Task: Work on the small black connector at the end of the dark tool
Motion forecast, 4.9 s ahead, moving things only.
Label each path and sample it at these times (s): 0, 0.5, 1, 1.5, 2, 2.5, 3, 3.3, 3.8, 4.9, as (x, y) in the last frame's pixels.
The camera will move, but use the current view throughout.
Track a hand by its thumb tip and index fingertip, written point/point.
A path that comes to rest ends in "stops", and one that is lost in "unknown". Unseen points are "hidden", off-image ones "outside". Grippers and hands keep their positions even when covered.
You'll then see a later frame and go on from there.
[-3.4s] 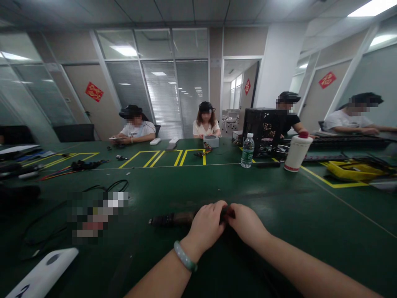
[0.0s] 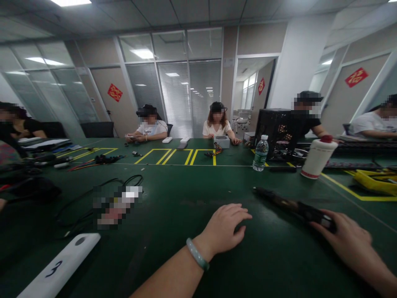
dark electric screwdriver with cord: (297, 209) (206, 209) (206, 212) (204, 218) (202, 216) stops
left hand: (245, 229)/(253, 216) (222, 203)/(225, 193) (229, 205)/(229, 203) (232, 227)/(235, 219) (228, 224)/(231, 219) (228, 222)/(229, 218) (230, 221)/(231, 216) (231, 222)/(233, 218) stops
right hand: (302, 219)/(305, 209) (227, 213)/(222, 199) (247, 229)/(248, 230) (248, 230)/(243, 228) (242, 226)/(240, 227) (241, 218)/(238, 218) (241, 222)/(241, 223) stops

